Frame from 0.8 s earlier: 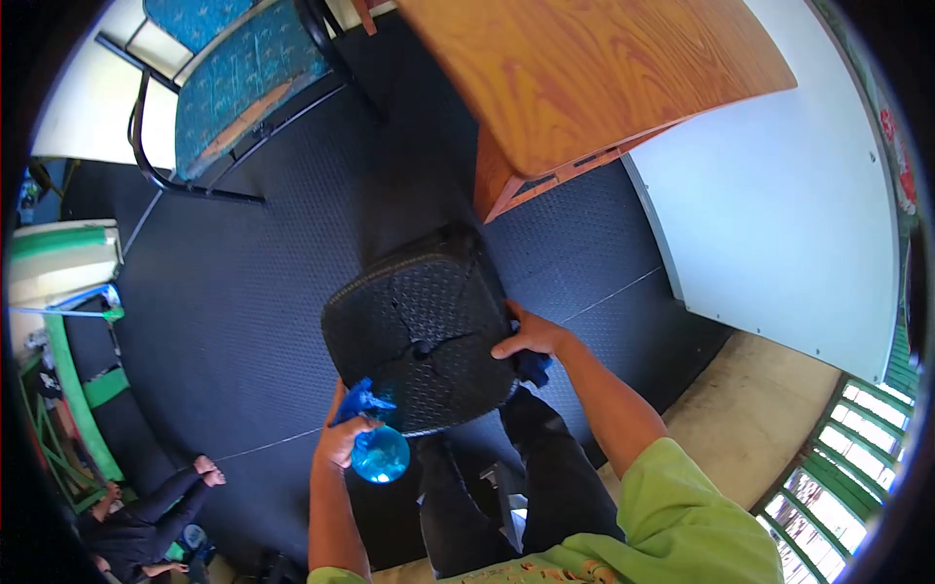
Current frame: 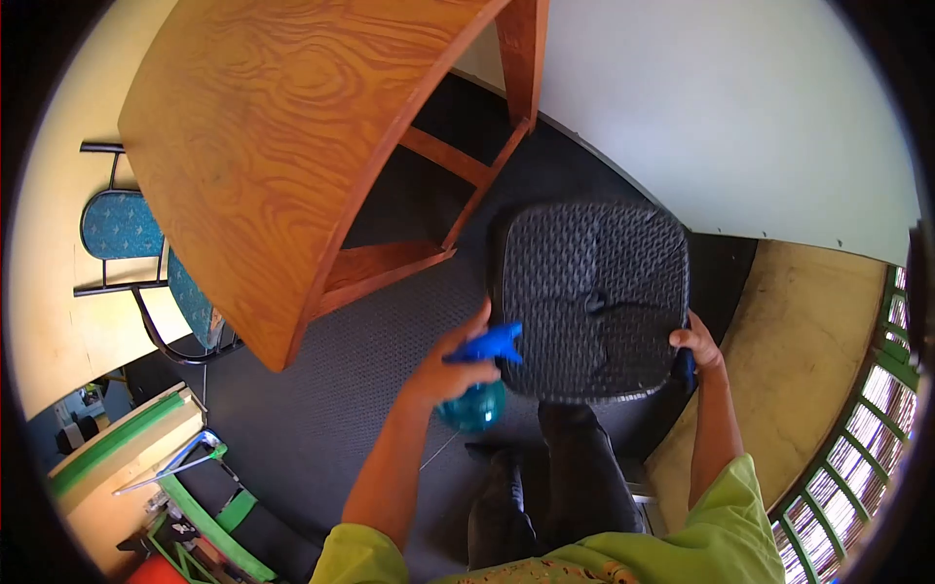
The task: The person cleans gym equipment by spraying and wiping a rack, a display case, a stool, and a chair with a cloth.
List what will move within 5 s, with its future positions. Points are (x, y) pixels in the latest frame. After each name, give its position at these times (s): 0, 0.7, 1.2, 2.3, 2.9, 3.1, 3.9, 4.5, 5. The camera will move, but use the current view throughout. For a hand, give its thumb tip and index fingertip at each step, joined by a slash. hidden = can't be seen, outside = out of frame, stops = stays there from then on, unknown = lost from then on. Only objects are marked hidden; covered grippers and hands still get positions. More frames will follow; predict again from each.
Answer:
black plastic stool: (595, 302) (597, 238) (583, 235) stops
blue spray bottle: (475, 387) (466, 337) outside (191, 542) (124, 439) (122, 430) (121, 420) (168, 390) (157, 385)
dark blue cloth: (687, 368) (642, 343) (453, 541) (177, 511) (135, 408) (145, 386) (140, 359) (180, 352) (149, 315)
left hand: (495, 379)/(487, 304) (493, 326)/(506, 271) outside/(375, 572) (183, 534)/(171, 514) (128, 449)/(118, 425) (125, 440)/(117, 417) (117, 412)/(114, 387) (168, 387)/(169, 376) (158, 383)/(157, 373)
right hand: (670, 344)/(653, 305) (647, 310)/(648, 295) (443, 546)/(443, 514) (189, 525)/(171, 498) (127, 407)/(136, 389) (136, 376)/(144, 362) (141, 370)/(140, 358) (179, 367)/(181, 361) (153, 337)/(150, 320)

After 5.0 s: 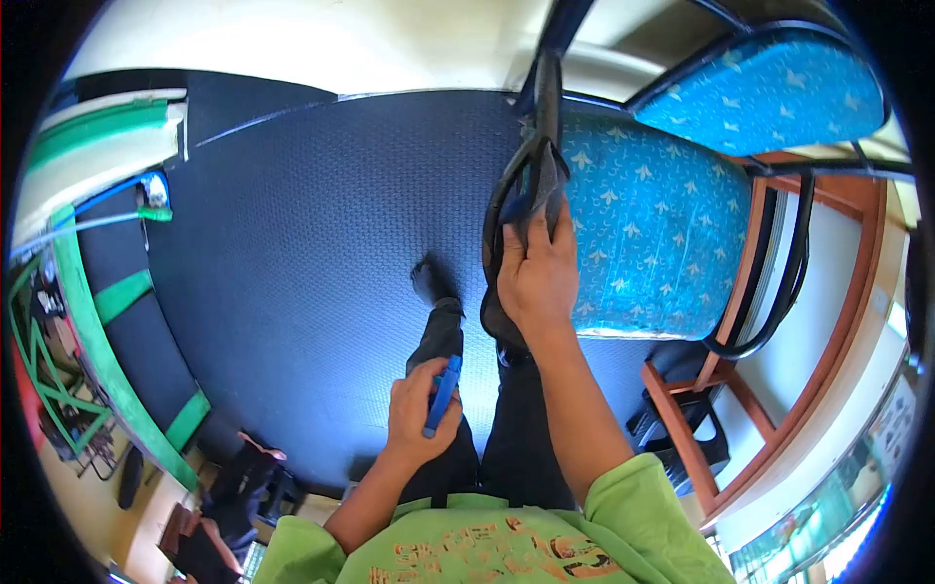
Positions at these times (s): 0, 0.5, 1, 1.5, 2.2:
blue spray bottle: (437, 400) (438, 390) (428, 400) (447, 412) (438, 359)
dark blue cloth: (535, 197) (530, 137) (520, 330) (525, 324) (564, 308)
left hand: (454, 403)/(450, 367) (454, 391)/(441, 355) (444, 401)/(430, 369) (458, 413)/(450, 388) (461, 367)/(456, 343)
right hand: (497, 262)/(531, 220) (526, 86)/(563, 54) (502, 330)/(529, 307) (503, 324)/(543, 309) (515, 304)/(520, 297)

